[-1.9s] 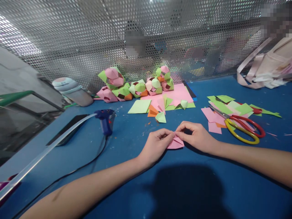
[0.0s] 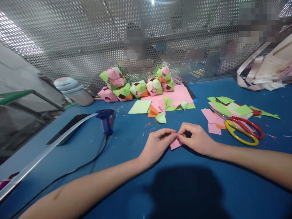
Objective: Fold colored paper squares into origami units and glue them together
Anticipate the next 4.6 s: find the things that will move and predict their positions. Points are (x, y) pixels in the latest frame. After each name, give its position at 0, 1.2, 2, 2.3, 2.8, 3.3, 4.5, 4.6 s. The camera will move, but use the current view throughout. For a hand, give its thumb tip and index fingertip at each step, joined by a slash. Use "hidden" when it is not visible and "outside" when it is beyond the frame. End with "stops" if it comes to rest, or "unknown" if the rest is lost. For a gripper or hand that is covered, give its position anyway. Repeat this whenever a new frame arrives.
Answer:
pink folded paper unit: (176, 142) (174, 135) (175, 133) (174, 137) (174, 137) (175, 138) stops
left hand: (177, 135)/(177, 134) (175, 132)/(178, 130) (176, 133)/(175, 129) (175, 132)/(176, 128) (173, 131)/(176, 128) (173, 131)/(175, 133) (175, 133)/(176, 137) (175, 133)/(176, 138)
right hand: (178, 135)/(181, 139) (180, 130)/(180, 134) (180, 129)/(181, 133) (179, 131)/(181, 135) (180, 133)/(181, 136) (178, 132)/(178, 135) stops

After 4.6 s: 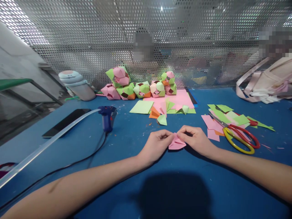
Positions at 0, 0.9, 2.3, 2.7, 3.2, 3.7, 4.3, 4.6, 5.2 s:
pink folded paper unit: (176, 142) (176, 148) (175, 137) (177, 138) (168, 130) (172, 133) (174, 144) (172, 144) (165, 130)
light green folded paper unit: (162, 120) (162, 120) (162, 120) (162, 120) (162, 120) (162, 120) (162, 120) (161, 122) (173, 122)
left hand: (176, 135)/(176, 140) (176, 140)/(175, 145) (176, 135)/(177, 133) (177, 134)/(179, 133) (171, 130)/(167, 127) (173, 131)/(173, 128) (176, 140)/(177, 141) (175, 139)/(174, 140) (166, 127)/(168, 125)
right hand: (180, 135)/(179, 139) (178, 138)/(177, 140) (180, 133)/(180, 138) (179, 134)/(179, 138) (176, 137)/(179, 137) (180, 133)/(179, 136) (181, 116)/(176, 115) (164, 118)/(161, 118) (175, 120)/(176, 121)

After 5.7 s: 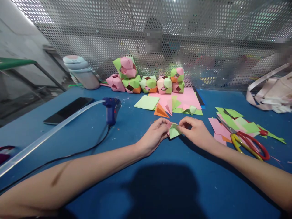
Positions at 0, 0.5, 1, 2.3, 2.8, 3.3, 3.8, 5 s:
pink folded paper unit: (170, 128) (171, 131) (172, 129) (173, 136) (174, 136) (174, 136) (172, 136) (176, 138)
light green folded paper unit: (174, 131) (176, 132) (184, 119) (171, 128) (172, 129) (174, 129) (174, 130) (177, 129)
left hand: (173, 128)/(172, 125) (175, 125)/(177, 126) (171, 122)/(171, 125) (175, 129)/(174, 130) (176, 132)/(174, 131) (175, 132)/(173, 130) (176, 133)/(172, 130) (175, 131)/(175, 133)
right hand: (179, 127)/(180, 129) (180, 128)/(181, 129) (187, 118)/(189, 121) (177, 131)/(176, 132) (177, 132)/(177, 134) (180, 132)/(179, 136) (180, 133)/(178, 136) (178, 137)/(178, 134)

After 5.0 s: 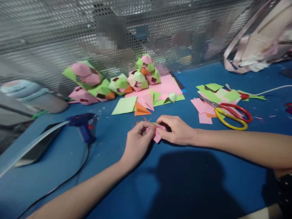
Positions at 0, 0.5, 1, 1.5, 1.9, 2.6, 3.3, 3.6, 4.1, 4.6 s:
light green folded paper unit: (156, 125) (157, 126) (157, 128) (158, 129) (160, 132) (156, 126) (158, 127) (156, 128) (156, 134) (158, 131)
right hand: (158, 132)/(158, 130) (160, 128)/(158, 127) (159, 125)/(161, 127) (160, 125)/(162, 128) (160, 124)/(162, 130) (160, 126)/(161, 129) (162, 128)/(163, 130) (159, 129)/(161, 132) (157, 129)/(157, 130) (160, 123)/(160, 127)

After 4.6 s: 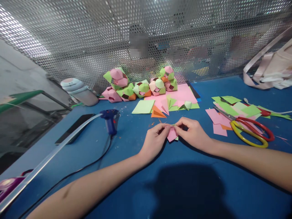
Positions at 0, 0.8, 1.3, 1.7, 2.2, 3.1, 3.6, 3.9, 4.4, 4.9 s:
pink folded paper unit: (172, 133) (171, 131) (170, 133) (168, 132) (170, 132) (169, 132) (171, 133) (167, 128) (169, 130) (172, 130)
light green folded paper unit: (174, 133) (171, 125) (169, 130) (169, 137) (172, 133) (172, 129) (171, 127) (164, 123) (165, 125) (170, 126)
left hand: (170, 127)/(173, 127) (168, 126)/(171, 128) (169, 132)/(172, 129) (167, 132)/(168, 131) (171, 131)/(171, 129) (170, 126)/(169, 130) (172, 133)/(173, 129) (169, 128)/(167, 124) (170, 129)/(169, 126) (168, 122)/(171, 126)
right hand: (176, 127)/(176, 130) (174, 132)/(180, 135) (175, 132)/(179, 136) (172, 133)/(175, 136) (175, 128)/(177, 131) (173, 130)/(177, 132) (175, 130)/(179, 134) (174, 129)/(177, 133) (174, 129)/(176, 132) (178, 126)/(182, 130)

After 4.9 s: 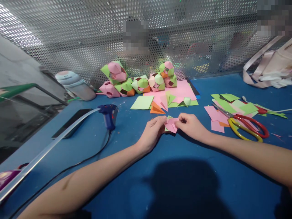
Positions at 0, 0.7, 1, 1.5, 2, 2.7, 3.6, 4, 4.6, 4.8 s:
pink folded paper unit: (171, 125) (169, 129) (169, 129) (167, 128) (168, 129) (165, 163) (149, 150) (179, 134) (180, 131) (175, 126)
light green folded paper unit: (169, 122) (168, 123) (168, 123) (166, 122) (171, 130) (169, 165) (153, 153) (182, 134) (182, 129) (176, 124)
blue hot glue gun: (108, 114) (108, 114) (108, 114) (108, 114) (108, 114) (108, 114) (172, 112) (193, 119) (195, 119) (200, 126)
left hand: (167, 118)/(170, 122) (171, 125)/(170, 124) (169, 127)/(170, 125) (168, 126)/(168, 125) (169, 126)/(168, 126) (160, 160)/(168, 157) (148, 151)/(151, 147) (180, 131)/(180, 130) (179, 126)/(179, 127) (174, 122)/(174, 125)
right hand: (177, 122)/(181, 126) (174, 125)/(179, 129) (174, 126)/(180, 130) (170, 128)/(176, 131) (216, 101)/(212, 101) (104, 123)/(118, 114) (173, 125)/(167, 121) (184, 127)/(182, 125) (188, 125)/(187, 124) (193, 132)/(195, 129)

